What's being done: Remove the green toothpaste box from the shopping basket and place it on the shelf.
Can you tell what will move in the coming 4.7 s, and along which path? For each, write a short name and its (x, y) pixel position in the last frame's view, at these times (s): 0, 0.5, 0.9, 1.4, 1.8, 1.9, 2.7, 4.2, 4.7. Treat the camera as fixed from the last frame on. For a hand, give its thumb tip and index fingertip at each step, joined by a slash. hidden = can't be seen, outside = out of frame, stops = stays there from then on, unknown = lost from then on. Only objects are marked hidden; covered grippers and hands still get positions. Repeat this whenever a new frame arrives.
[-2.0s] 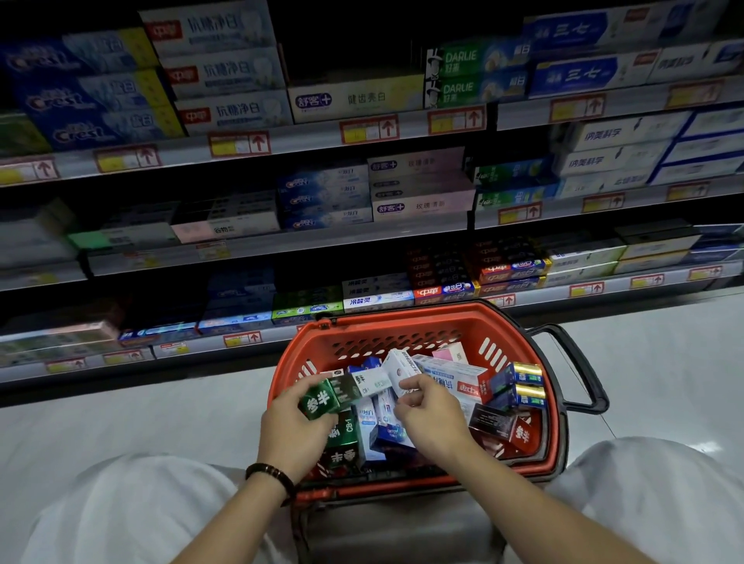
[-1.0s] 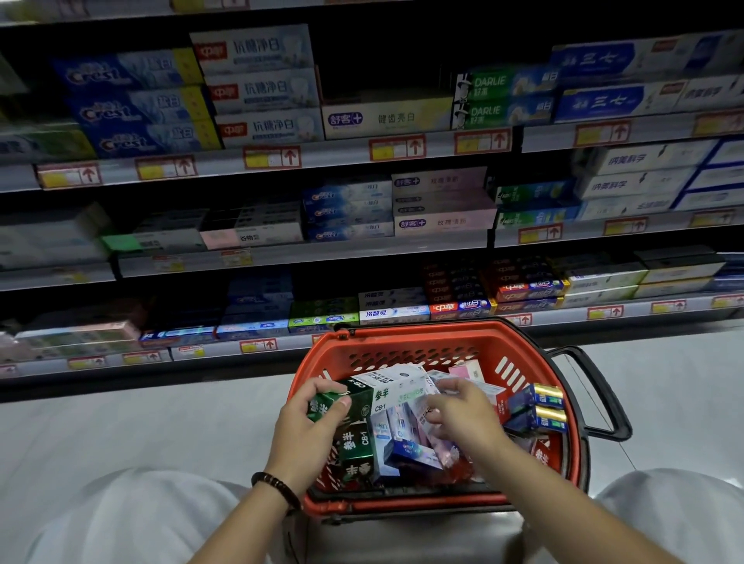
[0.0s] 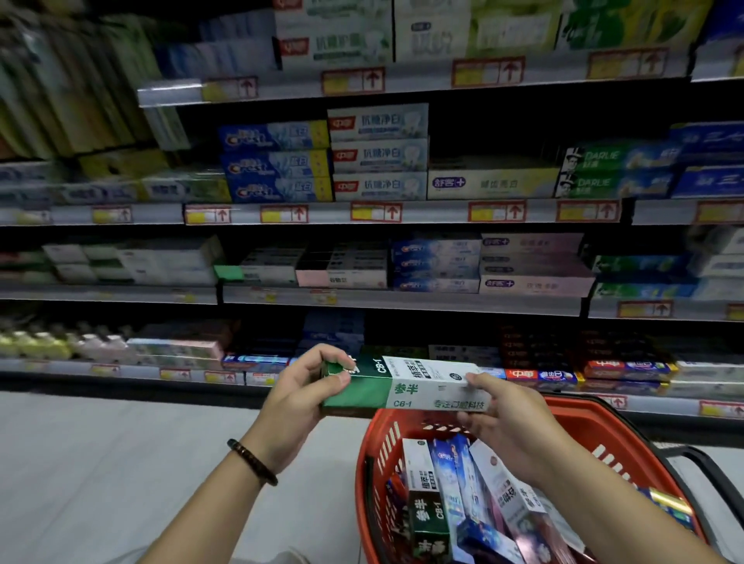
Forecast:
green and white toothpaste box: (405, 385) (351, 342) (314, 316) (285, 299) (268, 293) (264, 294) (255, 289) (263, 250) (262, 240)
left hand: (349, 375)/(350, 369) (295, 329)/(297, 329) (264, 311)/(254, 309) (239, 305)/(225, 293) (228, 298)/(207, 288) (224, 295)/(204, 286) (209, 309)/(196, 297) (230, 260)/(215, 247) (228, 251)/(225, 246)
right hand: (463, 378)/(461, 384) (403, 347)/(408, 338) (363, 321)/(372, 310) (333, 306)/(342, 294) (314, 295)/(324, 289) (312, 295)/(324, 289) (318, 298)/(312, 281) (304, 252)/(318, 239) (304, 249)/(297, 249)

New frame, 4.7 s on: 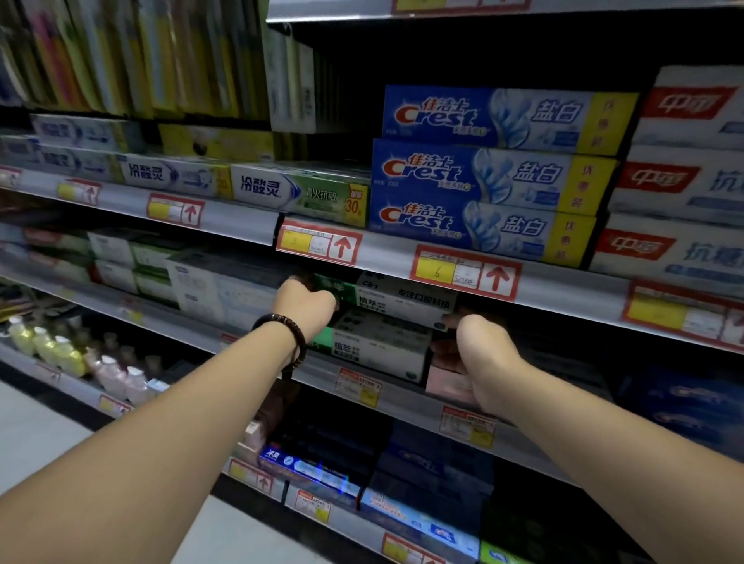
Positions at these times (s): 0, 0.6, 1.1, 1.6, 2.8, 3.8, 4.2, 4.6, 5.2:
green and white toothpaste box: (384, 299) (383, 306) (379, 310) stops
left hand: (325, 304)/(321, 293) (341, 294)/(325, 293) (337, 317)/(332, 305) (336, 325)/(331, 327) (491, 467)/(443, 402) unknown
right hand: (458, 334)/(441, 329) (437, 327)/(432, 325) (437, 339)/(428, 323) (447, 345)/(434, 343) (631, 544)/(636, 449) unknown

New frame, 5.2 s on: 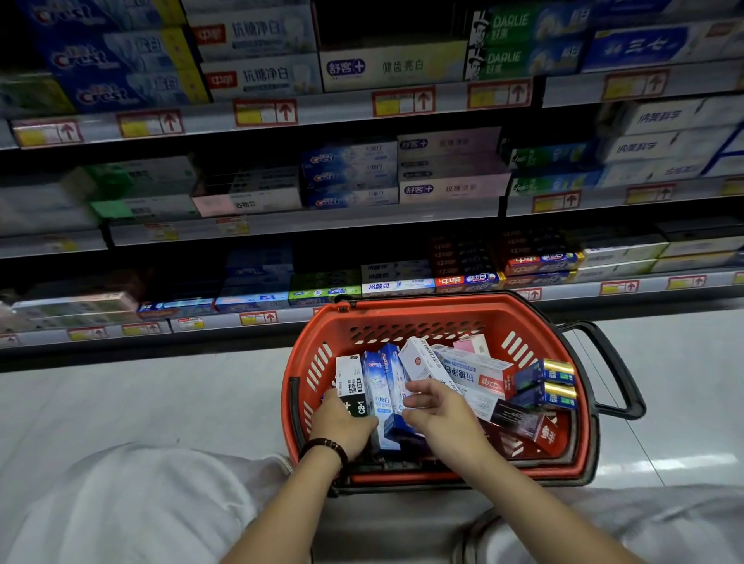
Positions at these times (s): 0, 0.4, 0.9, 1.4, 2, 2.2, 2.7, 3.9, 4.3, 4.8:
green and white toothpaste box: (352, 390) (348, 390) (340, 372) (353, 370) (347, 368) (335, 360) (273, 315) (142, 244) (130, 238) (113, 231)
left hand: (378, 422)/(357, 401) (357, 402)/(354, 401) (310, 367)/(324, 376) (290, 354)/(323, 372) (266, 350)/(322, 384) (244, 335)/(302, 380) (142, 275)/(207, 311) outside/(46, 247) (24, 227)/(47, 255) (32, 228)/(36, 243)
right hand: (405, 416)/(405, 393) (404, 411)/(404, 389) (404, 402)/(402, 385) (411, 372)/(420, 352) (407, 346)/(414, 338) (395, 341)/(404, 335) (347, 307)/(353, 302) (225, 242)/(234, 232) (206, 234)/(216, 223) (183, 202)/(201, 213)

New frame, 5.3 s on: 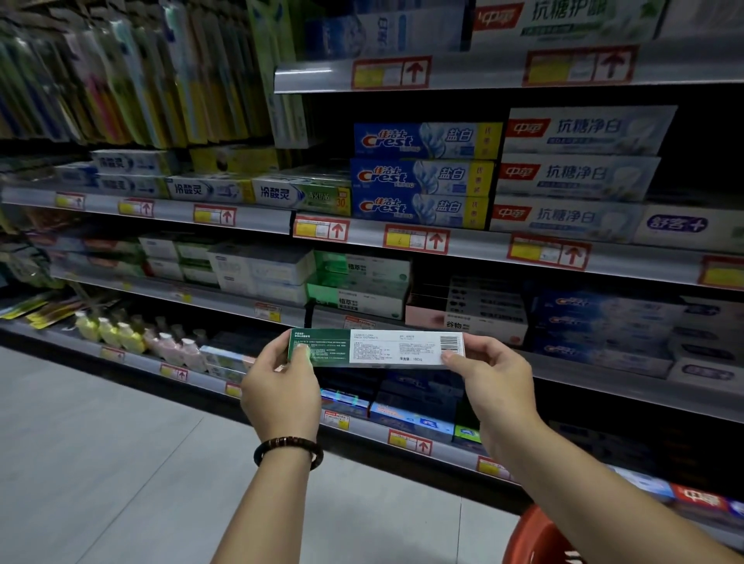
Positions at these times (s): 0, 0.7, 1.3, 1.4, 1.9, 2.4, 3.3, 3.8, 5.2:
green and white toothpaste box: (377, 349) (379, 346) (380, 343) (378, 340) (372, 305) (374, 287) (363, 277) (361, 276) (356, 273)
left hand: (296, 343)/(291, 328) (320, 342)/(305, 337) (304, 340)/(299, 330) (300, 338)/(293, 325) (305, 299)/(289, 285) (321, 285)/(309, 264) (323, 280)/(314, 271) (331, 282)/(323, 272) (371, 319)/(355, 299)
right hand: (445, 351)/(452, 337) (448, 340)/(454, 340) (446, 342)/(454, 332) (444, 341)/(449, 327) (431, 307)/(441, 286) (417, 293)/(425, 276) (399, 289)/(414, 303) (400, 288)/(408, 300) (446, 331)/(444, 312)

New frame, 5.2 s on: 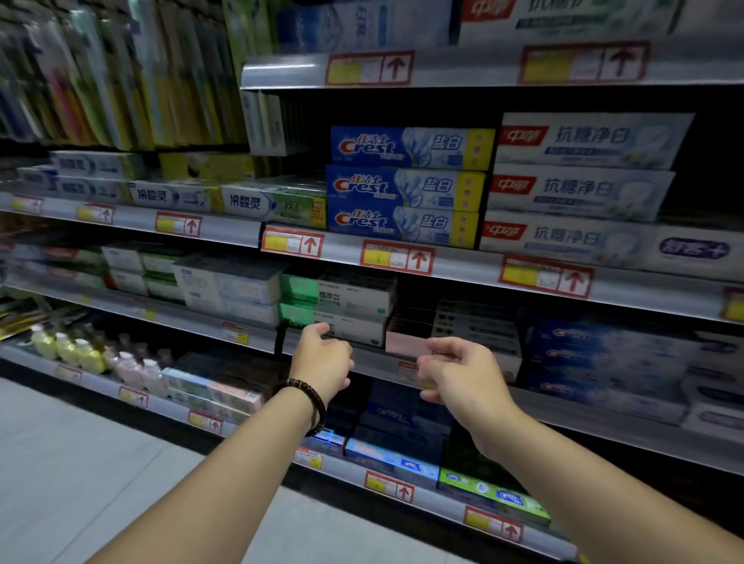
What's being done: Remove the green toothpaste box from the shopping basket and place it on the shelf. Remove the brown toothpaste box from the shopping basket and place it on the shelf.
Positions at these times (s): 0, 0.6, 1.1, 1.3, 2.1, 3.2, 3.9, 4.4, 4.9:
left hand: (343, 346)/(327, 323) (435, 405)/(405, 369) (597, 548)/(541, 474) outside/(600, 544) outside outside outside outside outside
right hand: (427, 364)/(427, 342) (528, 443)/(524, 412) outside/(680, 556) outside outside outside outside outside outside

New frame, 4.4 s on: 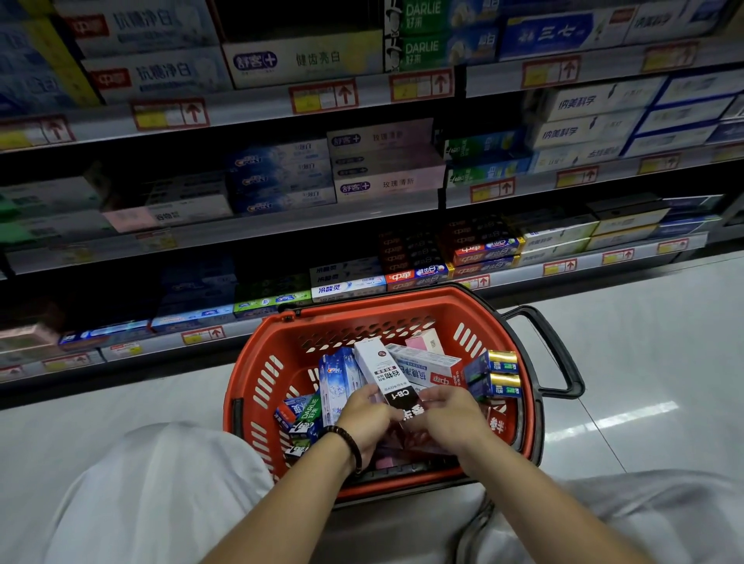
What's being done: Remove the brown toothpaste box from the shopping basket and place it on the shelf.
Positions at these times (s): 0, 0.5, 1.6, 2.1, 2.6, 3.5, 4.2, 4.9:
brown and white toothpaste box: (391, 383) (381, 388) (335, 401) (312, 400) (284, 371) (182, 288) (194, 260) (178, 253)
left hand: (401, 424)/(403, 393) (388, 413)/(376, 382) (305, 418)/(322, 398) (256, 406)/(285, 395) (215, 374)/(230, 368) (96, 284)/(69, 272) (107, 287)/(85, 255) (75, 274)/(75, 264)
right hand: (407, 434)/(417, 406) (404, 420)/(408, 400) (390, 354)/(401, 344) (384, 354)/(371, 342) (366, 345)/(358, 330) (275, 267)/(279, 249) (278, 266)/(284, 222) (281, 258)/(276, 225)

